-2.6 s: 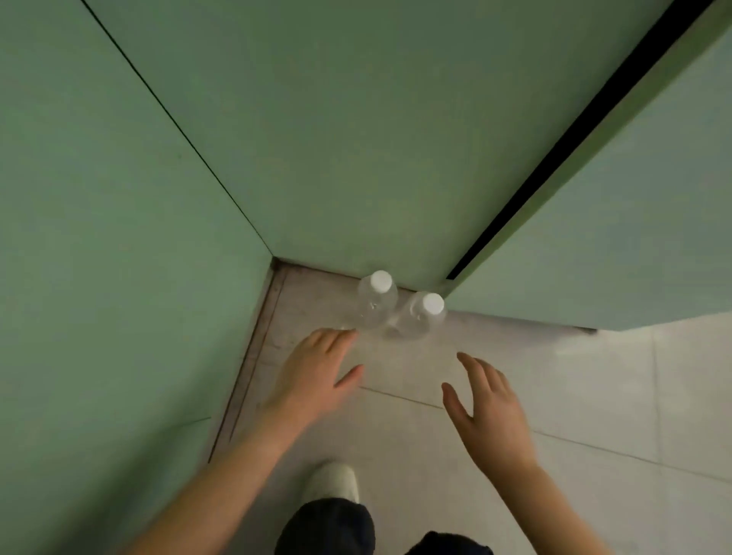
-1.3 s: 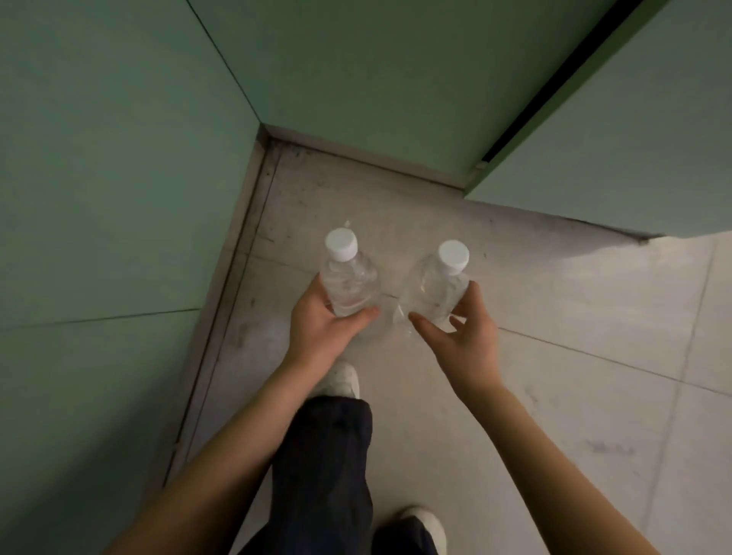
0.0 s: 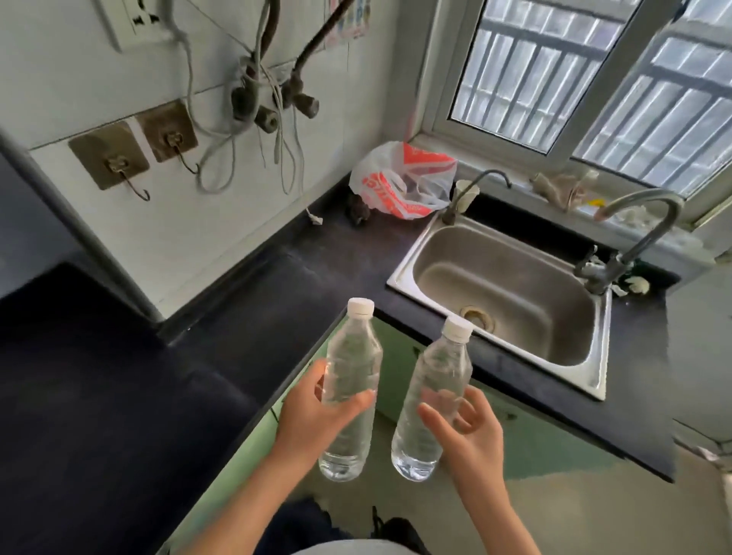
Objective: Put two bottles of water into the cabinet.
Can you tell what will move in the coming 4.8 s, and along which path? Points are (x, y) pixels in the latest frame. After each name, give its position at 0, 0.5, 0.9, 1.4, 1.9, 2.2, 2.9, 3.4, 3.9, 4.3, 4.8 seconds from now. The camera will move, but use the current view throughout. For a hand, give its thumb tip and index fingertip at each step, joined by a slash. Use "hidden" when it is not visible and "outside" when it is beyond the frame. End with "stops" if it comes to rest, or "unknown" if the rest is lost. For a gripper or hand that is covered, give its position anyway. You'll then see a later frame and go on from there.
clear water bottle with white cap: (350, 391) (361, 370) outside hidden hidden hidden hidden hidden hidden hidden hidden
clear water bottle with white cap: (432, 398) (410, 327) (400, 545) hidden hidden hidden hidden hidden hidden hidden hidden
left hand: (372, 394)/(357, 379) (371, 367)/(346, 368) outside unknown
right hand: (419, 411)/(437, 391) (398, 346)/(401, 321) (385, 543)/(369, 512) unknown

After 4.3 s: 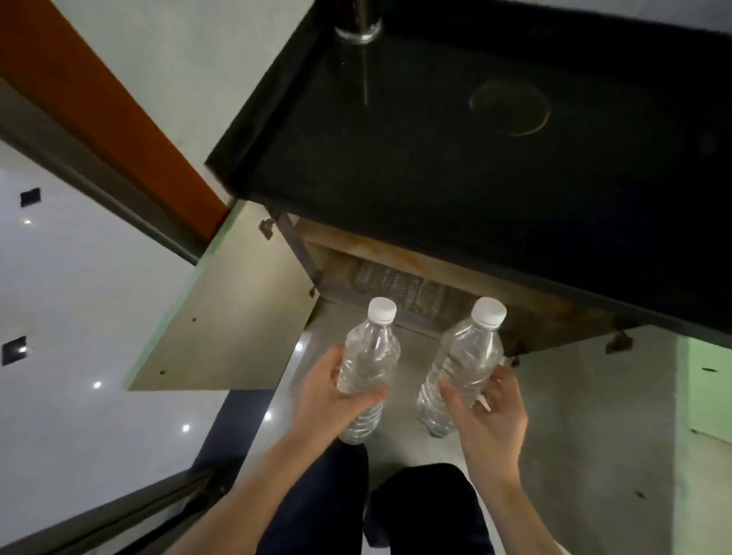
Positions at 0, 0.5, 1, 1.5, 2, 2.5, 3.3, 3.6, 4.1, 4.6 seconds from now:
clear water bottle with white cap: (367, 370) (391, 330) (403, 321) (414, 298) (421, 283) (424, 282) (427, 287) (422, 283) (413, 285) (408, 292)
clear water bottle with white cap: (461, 367) (439, 347) (436, 330) (438, 320) (444, 316) (443, 316) (445, 319) (443, 318) (441, 318) (438, 316)
left hand: (386, 390)/(369, 361) (402, 343)/(392, 324) (407, 330)/(403, 319) (420, 304)/(416, 295) (430, 285)/(423, 281) (428, 283)/(419, 277) (426, 306)/(417, 289) (422, 301)/(413, 288) (419, 301)/(402, 288) (412, 313)/(398, 295)
right hand: (438, 385)/(469, 362) (426, 357)/(446, 345) (428, 336)/(439, 326) (433, 323)/(441, 317) (439, 318)/(447, 313) (439, 318)/(446, 312) (440, 322)/(447, 317) (438, 322)/(445, 317) stops

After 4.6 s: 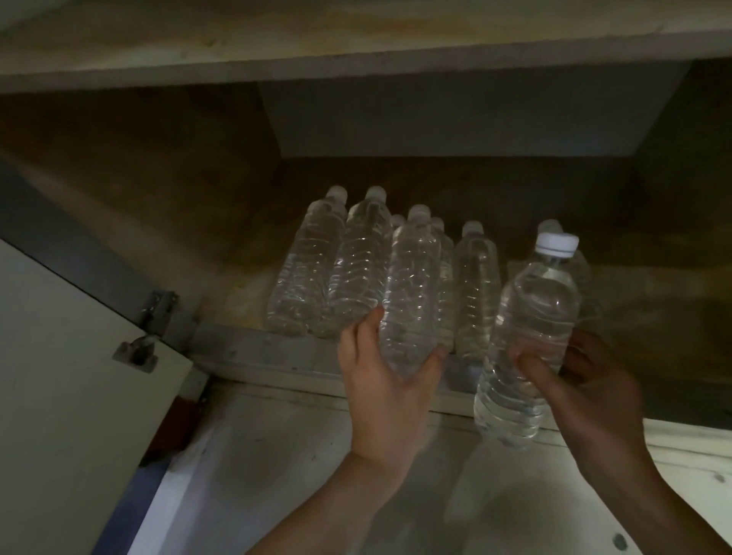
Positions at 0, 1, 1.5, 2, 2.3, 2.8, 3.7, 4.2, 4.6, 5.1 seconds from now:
clear water bottle with white cap: (413, 292) (420, 263) (413, 255) stops
clear water bottle with white cap: (527, 341) (496, 288) (469, 277) (462, 270) (461, 264) (464, 258) stops
clear water bottle with white cap: (578, 286) (578, 286) (578, 286) (578, 286) (578, 286) (573, 293) (531, 297) stops
left hand: (442, 351)/(386, 304) (407, 278)/(407, 250) (409, 283)/(411, 253) (430, 324)/(422, 272) (427, 313)/(422, 269) (461, 314)/(450, 264) (464, 317)/(458, 267) (454, 336)/(448, 311) (469, 360)/(459, 340) (462, 348)/(458, 336)
right hand: (513, 356)/(532, 331) (483, 270)/(493, 275) (445, 240)/(472, 269) (446, 345)/(468, 270) (453, 328)/(471, 259) (564, 300)/(572, 273) (522, 318)/(524, 311) (519, 343)/(543, 303) (519, 358)/(544, 313) (516, 354)/(541, 308)

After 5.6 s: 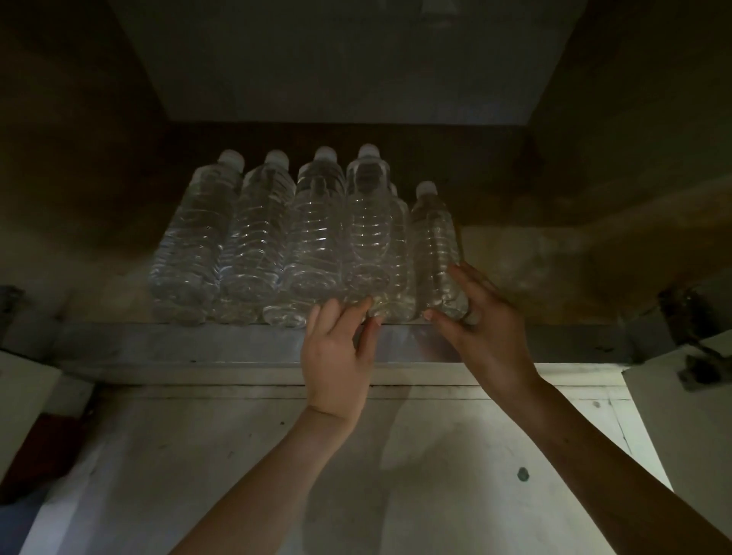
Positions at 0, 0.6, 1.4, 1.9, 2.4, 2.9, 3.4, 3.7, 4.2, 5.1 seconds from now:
left hand: (373, 316)/(369, 300) (327, 324)/(315, 308) (328, 309)/(320, 302) (302, 328)/(294, 316) (293, 316)/(274, 321) (293, 312)/(274, 315) (280, 324)/(257, 328) (243, 330)/(196, 320) (237, 317)/(209, 315) (237, 311)/(211, 311)
right hand: (425, 308)/(448, 260) (387, 313)/(403, 274) (396, 309)/(404, 273) (397, 310)/(403, 276) (397, 309)/(405, 275) (398, 308)/(405, 274) (389, 301)/(409, 257) (310, 302)/(323, 252) (298, 295)/(300, 243) (312, 282)/(300, 244)

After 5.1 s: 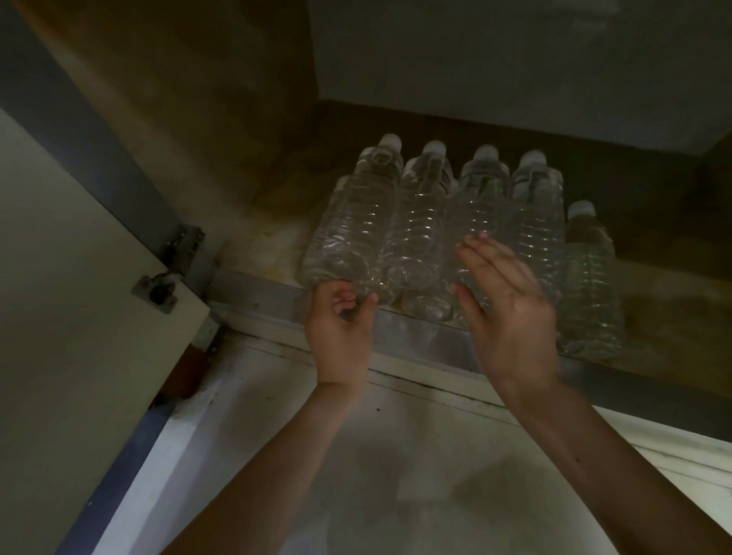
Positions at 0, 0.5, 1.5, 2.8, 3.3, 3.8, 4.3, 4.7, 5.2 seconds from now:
left hand: (374, 294)/(354, 289) (351, 291)/(330, 285) (469, 284)/(480, 251) (444, 270)/(454, 236) (362, 263)/(359, 228) (363, 263)/(353, 226) (361, 261)/(354, 227) (362, 260)/(354, 226) (361, 281)/(353, 238)
right hand: (463, 285)/(466, 244) (463, 284)/(467, 245) (531, 306)/(553, 254) (514, 292)/(529, 250) (434, 280)/(443, 238) (420, 274)/(420, 234) stops

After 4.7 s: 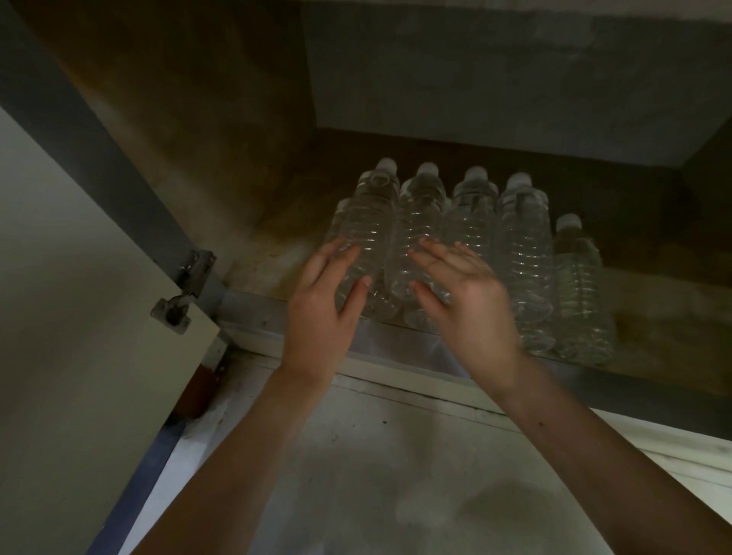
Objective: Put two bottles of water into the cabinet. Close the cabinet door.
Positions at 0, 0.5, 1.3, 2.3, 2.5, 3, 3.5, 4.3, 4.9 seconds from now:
left hand: (364, 277)/(356, 245) (364, 296)/(355, 256) unknown

